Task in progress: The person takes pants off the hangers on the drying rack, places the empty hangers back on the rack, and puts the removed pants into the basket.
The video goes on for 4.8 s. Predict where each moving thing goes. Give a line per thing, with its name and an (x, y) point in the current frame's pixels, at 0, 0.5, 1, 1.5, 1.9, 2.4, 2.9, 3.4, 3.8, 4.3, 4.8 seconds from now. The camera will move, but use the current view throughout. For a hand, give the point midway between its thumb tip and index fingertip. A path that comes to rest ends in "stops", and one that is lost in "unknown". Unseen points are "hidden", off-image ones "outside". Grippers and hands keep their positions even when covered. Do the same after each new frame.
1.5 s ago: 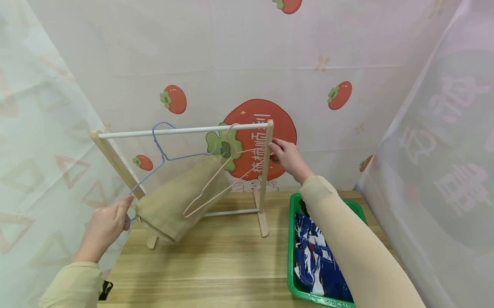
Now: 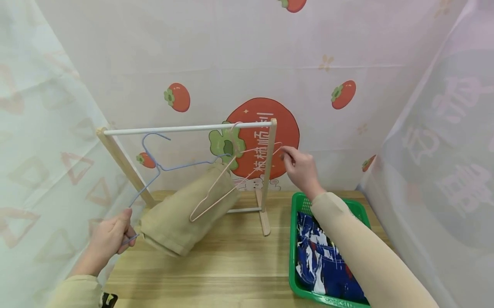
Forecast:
blue wire hanger: (166, 176) (171, 181) (173, 182) (181, 187) (190, 189) (195, 191) (199, 198) (200, 202) (201, 204) (206, 205) (208, 209)
khaki pants: (188, 211) (191, 217) (193, 218) (198, 223) (206, 223) (215, 225) (218, 230) (221, 230) (221, 229) (228, 230) (230, 230)
left hand: (124, 227) (127, 229) (130, 230) (135, 233) (144, 234) (155, 237) (160, 244) (167, 246) (170, 247) (172, 248) (177, 249)
right hand: (277, 152) (257, 181) (240, 212) (219, 245) (215, 248) (218, 250) (216, 251) (216, 247) (215, 241) (220, 237) (220, 240)

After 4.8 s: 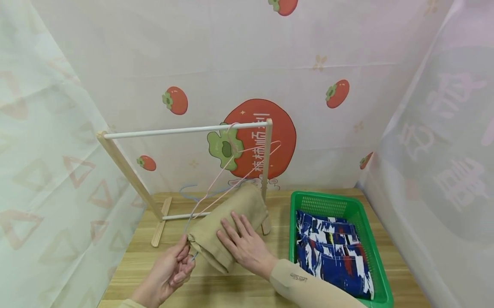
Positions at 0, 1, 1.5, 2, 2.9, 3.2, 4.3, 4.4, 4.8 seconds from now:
blue wire hanger: (207, 208) (210, 210) (208, 208) (204, 208) (190, 200) (182, 196) (173, 173) stops
khaki pants: (229, 228) (241, 223) (241, 222) (236, 224) (248, 217) (250, 217) (261, 206) (262, 206) (270, 203)
left hand: (178, 248) (180, 249) (177, 248) (173, 249) (157, 245) (152, 243) (146, 220) stops
right hand: (219, 239) (228, 227) (229, 224) (230, 218) (237, 214) (241, 212) (260, 202) (261, 201) (268, 201)

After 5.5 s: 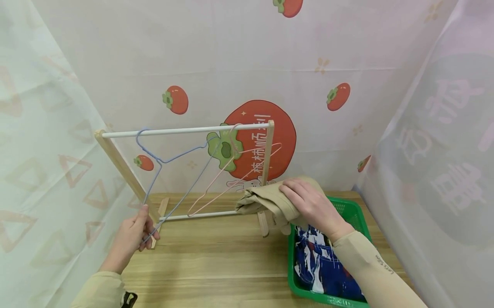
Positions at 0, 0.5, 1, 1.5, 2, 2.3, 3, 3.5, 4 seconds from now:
blue wire hanger: (172, 176) (173, 175) (157, 174) stops
khaki pants: (282, 203) (295, 202) (308, 199) (323, 200) (330, 204) (331, 210) (338, 221) (336, 234) hidden
left hand: (143, 221) (153, 229) (183, 252) (223, 269) (262, 277) (277, 280) (289, 280) (289, 280) unknown
right hand: (282, 197) (295, 191) (309, 187) (322, 186) (329, 190) (327, 197) (318, 213) (321, 228) unknown

